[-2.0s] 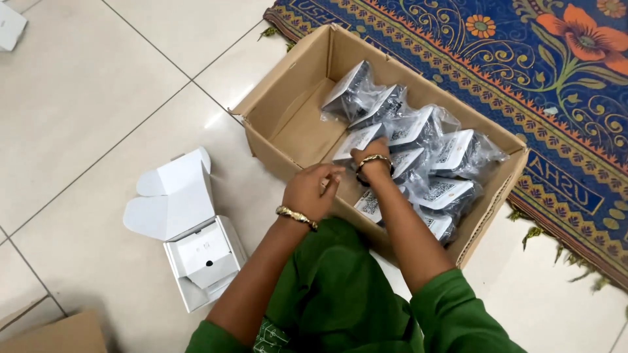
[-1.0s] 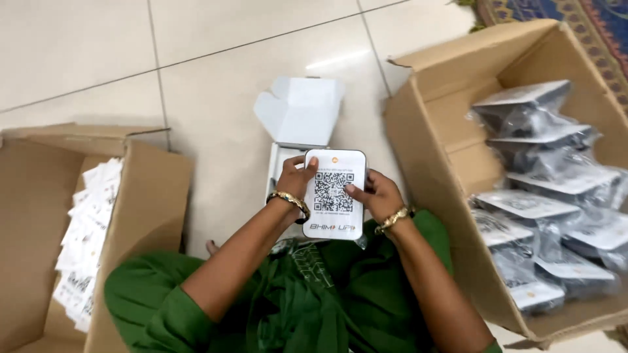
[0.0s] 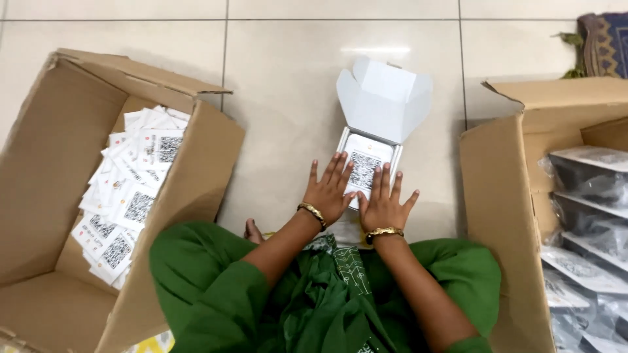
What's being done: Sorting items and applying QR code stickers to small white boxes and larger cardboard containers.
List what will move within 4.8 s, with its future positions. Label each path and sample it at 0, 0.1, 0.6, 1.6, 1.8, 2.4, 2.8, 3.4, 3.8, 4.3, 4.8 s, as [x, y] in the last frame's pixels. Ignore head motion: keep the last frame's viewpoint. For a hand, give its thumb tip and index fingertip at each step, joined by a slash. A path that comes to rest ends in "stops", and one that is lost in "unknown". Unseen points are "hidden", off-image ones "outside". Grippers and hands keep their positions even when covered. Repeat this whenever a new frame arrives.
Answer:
white product box with flip lid: [371, 152] [371, 152] [371, 152] [371, 152] [371, 152] [371, 152] [371, 152] [371, 152] [371, 152] [371, 152] [330, 151]
bagged QR payment speaker: [365, 173] [363, 172] [350, 180] [350, 180] [350, 180] [350, 180] [350, 180] [350, 180] hidden hidden hidden
white QR code sticker: hidden hidden [158, 168] [178, 167] [158, 157] [162, 152] [205, 156] [274, 164] [334, 170] [340, 177] [325, 161]
left hand: [353, 192]/[350, 160] [352, 198]/[349, 166] [128, 181]/[142, 180] [177, 181]/[177, 178] [155, 180]/[150, 174] [159, 188]/[174, 193] [172, 187]/[181, 193] [104, 182]/[116, 170] [309, 190]/[295, 154] [324, 206]/[318, 168] [321, 199]/[303, 161]
right hand: [360, 192]/[380, 167] [359, 197]/[378, 172] [167, 158]/[169, 148] [193, 175]/[184, 169] [171, 164]/[162, 139] [176, 184]/[173, 155] [183, 178]/[176, 170] [107, 152]/[51, 142] [365, 175]/[366, 172] [361, 187]/[373, 172] [358, 161]/[364, 146]

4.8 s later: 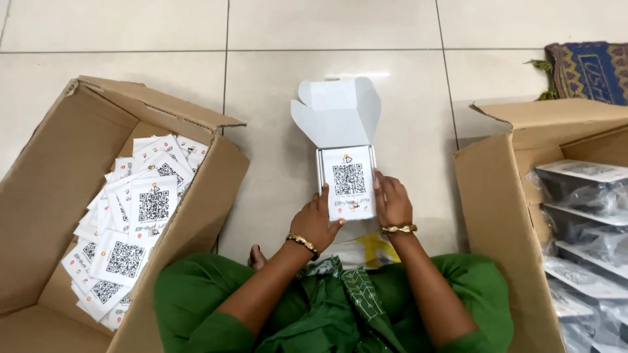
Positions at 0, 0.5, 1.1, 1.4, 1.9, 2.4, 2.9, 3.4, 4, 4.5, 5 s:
white product box with flip lid: [346, 172] [339, 173] [345, 172] [348, 175] [349, 174] [351, 191] [349, 192] [345, 191] [349, 184] [360, 175] outside
left hand: [343, 220]/[322, 183] [269, 114]/[298, 126] [305, 137]/[320, 137] [302, 136]/[316, 140] [310, 140]/[310, 140] [323, 169]/[311, 155] [326, 193]/[310, 183] [334, 223]/[325, 200] [329, 219]/[328, 190] [334, 223]/[349, 208] [366, 56]/[377, 33]
right hand: [376, 181]/[380, 165] [398, 99]/[373, 116] [364, 169]/[371, 136] [365, 169]/[372, 135] [363, 175]/[371, 136] [377, 190]/[371, 161] [364, 205]/[373, 192] [363, 217]/[364, 200] [367, 215]/[368, 181] [370, 214]/[365, 193] [402, 54]/[390, 27]

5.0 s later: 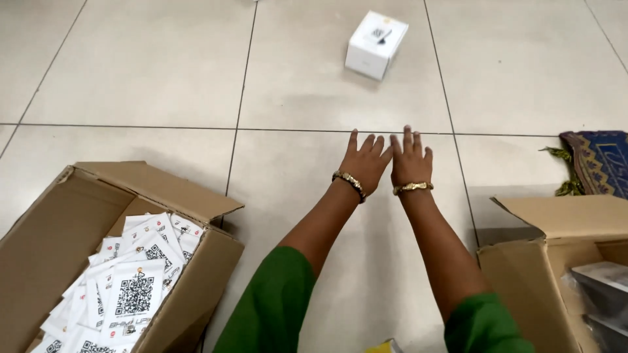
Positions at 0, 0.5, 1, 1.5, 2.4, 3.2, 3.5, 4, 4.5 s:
white product box with flip lid: hidden hidden outside outside [348, 267] [350, 277] [344, 284] [327, 280] [357, 275]
left hand: [367, 170]/[380, 149] outside/[242, 341] outside outside [321, 296]/[313, 282] [332, 333]/[340, 308] [330, 339]/[331, 319] [320, 351]/[317, 328] outside
right hand: [406, 167]/[395, 141] [364, 275]/[362, 260] outside outside [349, 303]/[347, 302] [363, 325]/[359, 319] [371, 254]/[386, 230] [339, 321]/[349, 281] outside

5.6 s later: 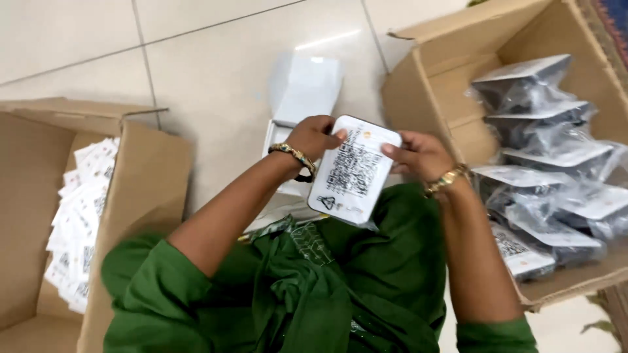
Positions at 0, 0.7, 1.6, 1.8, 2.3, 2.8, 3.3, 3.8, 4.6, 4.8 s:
white product box with flip lid: [292, 132] [292, 132] [292, 132] [292, 132] [292, 132] [292, 132] [292, 132] [311, 154] [310, 165] [307, 167]
bagged QR payment speaker: [353, 171] [308, 161] [321, 175] [321, 175] [321, 175] hidden hidden hidden hidden hidden
white QR code sticker: [101, 215] [101, 215] [105, 232] [120, 234] [100, 230] [299, 169] [314, 161] [310, 168] [309, 175] [309, 175]
left hand: [349, 136]/[345, 137] [311, 187]/[298, 149] [90, 220]/[91, 222] [115, 250]/[92, 255] [97, 251]/[96, 249] [272, 202]/[260, 162] [308, 192]/[292, 156] [314, 203]/[294, 163] [288, 165]/[290, 155] [288, 169]/[285, 144]
right hand: [385, 151]/[380, 146] [324, 145]/[333, 122] [133, 186]/[132, 172] [117, 218]/[125, 205] [106, 228]/[112, 187] [317, 171]/[330, 148] [329, 164]/[336, 145] [378, 91]/[365, 98] [336, 171]/[348, 134] [332, 173]/[346, 136]

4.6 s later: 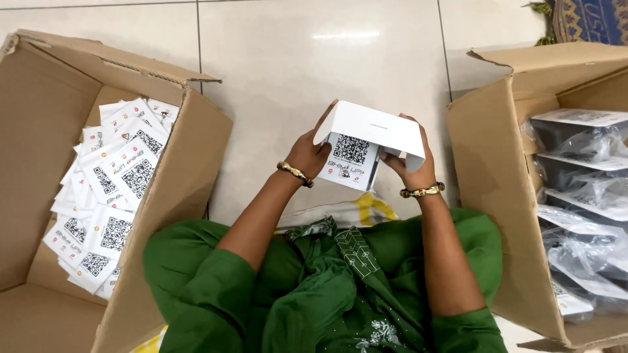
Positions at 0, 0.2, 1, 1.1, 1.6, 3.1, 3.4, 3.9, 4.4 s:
white product box with flip lid: [360, 145] [357, 146] [352, 157] [353, 155] [349, 153] [346, 52] outside hidden hidden
left hand: [329, 143]/[330, 132] [330, 146]/[329, 120] [297, 154]/[308, 126] [287, 142]/[292, 122] [324, 169]/[313, 160] [314, 98]/[333, 86] [334, 7]/outside [307, 152]/[301, 130] outside
right hand: [380, 156]/[404, 119] [377, 157]/[401, 120] [411, 192]/[386, 155] [411, 194]/[381, 158] [364, 181]/[376, 166] [377, 95]/[352, 87] [378, 30]/[358, 5] [367, 151]/[359, 142] outside

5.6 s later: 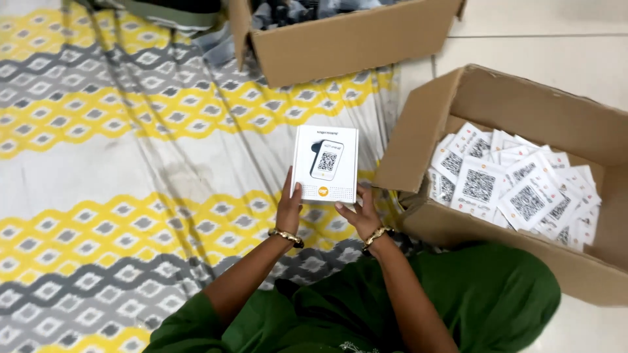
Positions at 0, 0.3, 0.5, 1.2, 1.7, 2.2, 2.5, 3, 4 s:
white product box with flip lid: [326, 164] [575, 174] outside outside outside outside outside outside outside
left hand: [299, 182]/[291, 167] [437, 167]/[453, 129] outside [573, 329]/[587, 302] [537, 295]/[529, 287] outside outside/[577, 349] outside/[565, 343] outside
right hand: [339, 204]/[352, 186] [575, 252]/[596, 228] outside outside outside outside outside [601, 350]/[614, 342] outside

